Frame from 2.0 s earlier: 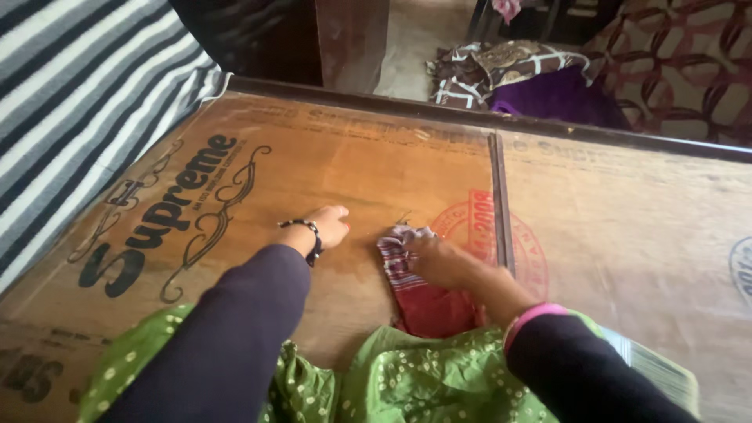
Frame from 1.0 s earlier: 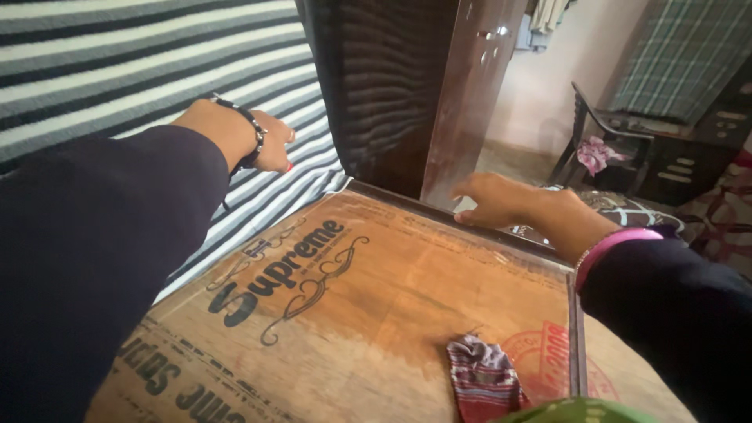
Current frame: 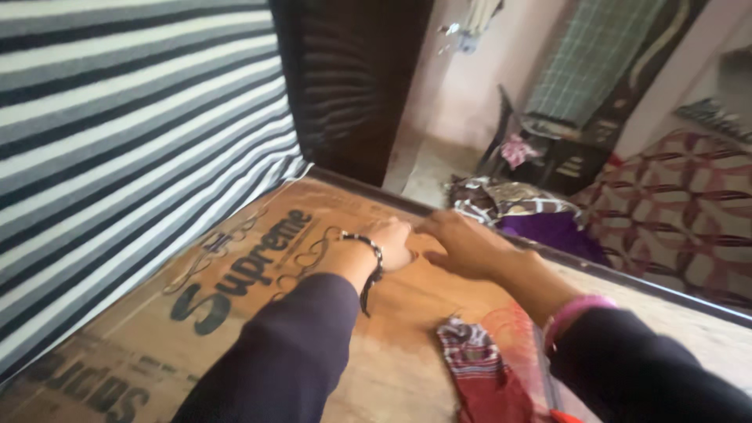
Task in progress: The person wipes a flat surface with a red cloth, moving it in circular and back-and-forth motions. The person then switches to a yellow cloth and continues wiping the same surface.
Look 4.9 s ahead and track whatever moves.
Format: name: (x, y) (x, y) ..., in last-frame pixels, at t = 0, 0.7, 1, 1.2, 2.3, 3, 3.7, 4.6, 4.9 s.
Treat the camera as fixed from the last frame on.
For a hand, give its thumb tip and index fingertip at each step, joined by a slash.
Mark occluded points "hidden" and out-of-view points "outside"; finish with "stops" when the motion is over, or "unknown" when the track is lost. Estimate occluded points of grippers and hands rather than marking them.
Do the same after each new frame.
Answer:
red cloth with grey striped end: (482, 374) (474, 345) (468, 337) (458, 333) (321, 306) (200, 301) (228, 253) (204, 303) (193, 291)
left hand: (416, 256)/(407, 238) (314, 340)/(314, 316) (291, 342)/(289, 310) (273, 349)/(270, 316) (214, 312)/(199, 291) (177, 298)/(144, 289) (124, 306)/(117, 308) (132, 295)/(119, 297) (125, 293)/(119, 292)
right hand: (431, 259)/(420, 234) (464, 365)/(472, 335) (452, 348)/(463, 329) (440, 345)/(452, 325) (307, 320)/(309, 303) (164, 323)/(147, 299) (200, 260)/(203, 239) (174, 332)/(156, 297) (147, 310)/(139, 282)

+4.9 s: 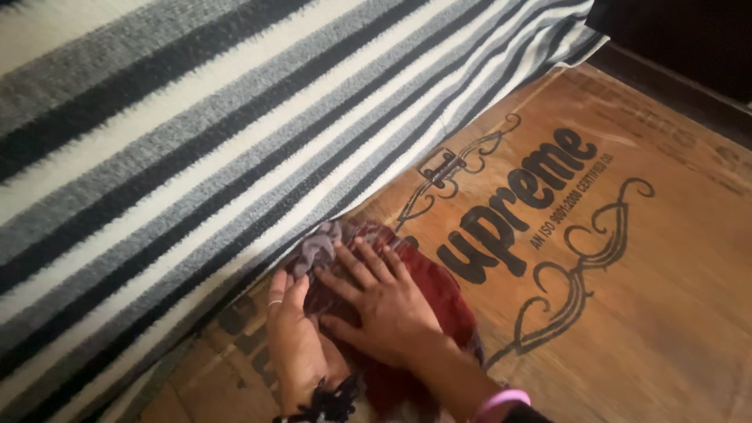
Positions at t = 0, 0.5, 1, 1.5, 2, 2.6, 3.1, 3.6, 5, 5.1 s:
red cloth with grey striped end: (394, 311) (482, 281) (522, 341) (467, 353) (465, 306) (610, 312) (560, 369) (482, 355) (510, 361) (500, 370)
left hand: (299, 278)/(295, 261) (304, 275)/(305, 265) (383, 276)/(386, 262) (383, 271)/(382, 256) (371, 277)/(367, 263) (385, 276)/(385, 262) (393, 284)/(398, 269) stops
right hand: (324, 325)/(320, 266) (433, 263)/(447, 217) (470, 328)/(494, 279) (402, 386)/(404, 317) (408, 291)/(415, 239) (564, 286)/(591, 249) (504, 359)/(537, 312) (419, 360)/(430, 303) (446, 348)/(465, 293) (434, 370)/(454, 312)

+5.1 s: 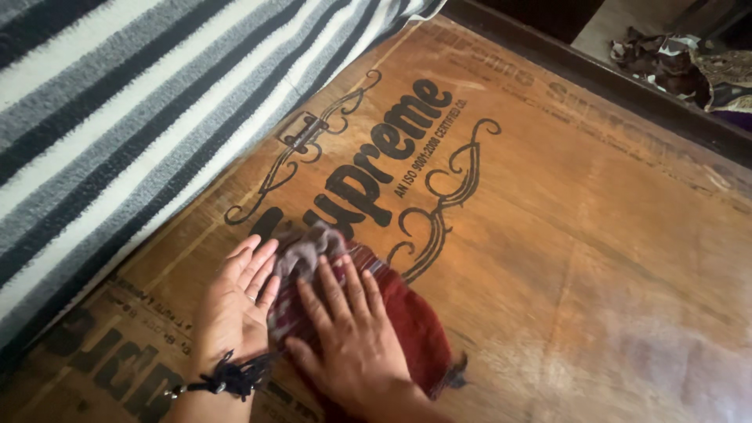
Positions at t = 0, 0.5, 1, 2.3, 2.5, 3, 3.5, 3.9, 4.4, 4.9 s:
red cloth with grey striped end: (358, 315) (404, 284) (538, 281) (359, 331) (361, 304) (469, 262) (467, 290) (389, 329) (330, 318) (316, 264)
left hand: (240, 251)/(256, 235) (242, 249)/(260, 235) (243, 247)/(260, 234) (248, 246)/(267, 230) (244, 247)/(263, 230) (241, 243)/(260, 229) (250, 240)/(267, 225) (252, 243)/(268, 229) (238, 250)/(254, 233) (227, 253)/(233, 235)
right hand: (288, 333)/(306, 267) (354, 273)/(366, 219) (498, 260)/(520, 219) (281, 363)/(287, 295) (290, 309)/(294, 249) (426, 237)/(448, 196) (419, 274)/(447, 229) (328, 352)/(346, 285) (266, 359)/(269, 301) (260, 270)/(261, 217)

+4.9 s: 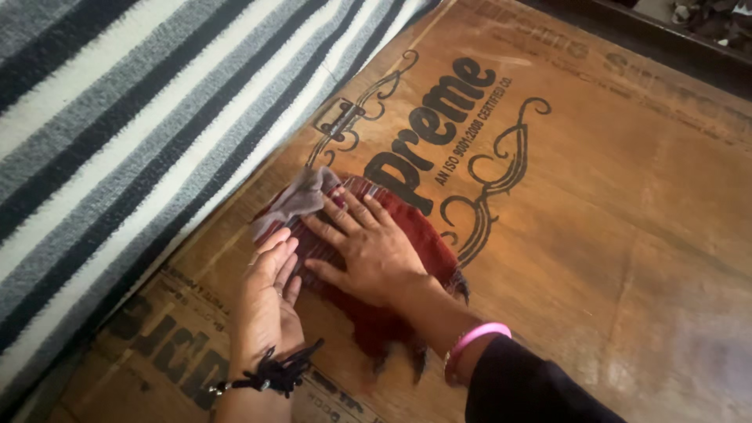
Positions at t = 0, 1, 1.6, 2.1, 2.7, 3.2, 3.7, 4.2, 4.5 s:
red cloth with grey striped end: (364, 258) (434, 243) (368, 291) (293, 254) (165, 393) (165, 372) (221, 401) (231, 353) (305, 397)
left hand: (279, 248)/(283, 230) (110, 346)/(81, 307) (25, 387)/(24, 325) (30, 377)/(31, 323) (22, 377)/(25, 323) (39, 375)/(17, 332) (52, 380)/(27, 336) (90, 389)/(38, 344) (83, 399)/(28, 352)
right hand: (311, 265)/(310, 211) (384, 236)/(401, 188) (302, 294)/(316, 231) (216, 249)/(238, 190) outside/(56, 376) outside/(72, 356) outside/(135, 390) (156, 390)/(166, 316) (237, 390)/(255, 318)

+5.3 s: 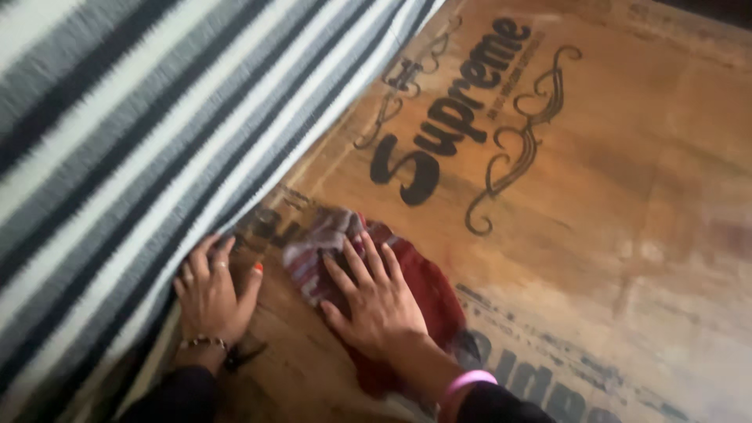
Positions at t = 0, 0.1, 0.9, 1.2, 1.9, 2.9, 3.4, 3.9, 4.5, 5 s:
red cloth with grey striped end: (378, 296) (377, 283) (372, 286) (369, 279) (472, 329) (469, 408) (438, 392) (547, 350) outside outside
left hand: (256, 266)/(226, 234) (259, 262)/(228, 233) (261, 271)/(229, 240) (262, 270)/(232, 241) (320, 277)/(284, 248) (398, 317)/(369, 275) (376, 322)/(337, 275) (417, 370)/(380, 300) (429, 364)/(407, 303) (453, 362)/(461, 338)
right hand: (323, 302)/(330, 249) (325, 306)/(332, 252) (321, 295)/(328, 244) (317, 292)/(322, 241) (420, 321)/(432, 266) outside/(397, 360) (373, 411)/(380, 339) (492, 328)/(508, 274) (588, 388)/(622, 340) outside/(538, 410)

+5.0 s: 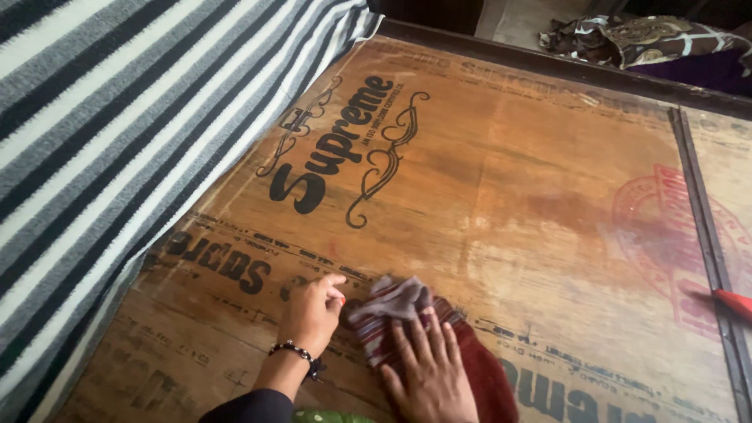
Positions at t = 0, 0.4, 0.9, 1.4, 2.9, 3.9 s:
red cloth with grey striped end: (432, 358) (413, 342) (405, 318) (458, 284) (431, 320) (526, 328)
left hand: (337, 297)/(342, 279) (351, 306)/(348, 281) (356, 324)/(349, 278) (358, 337)/(346, 277) (363, 330)/(351, 271) (368, 325)/(350, 273)
right hand: (383, 365)/(400, 317) (357, 360)/(366, 307) (354, 324)/(359, 279) (411, 273)/(425, 237) (379, 327)/(381, 283) (479, 313)/(504, 281)

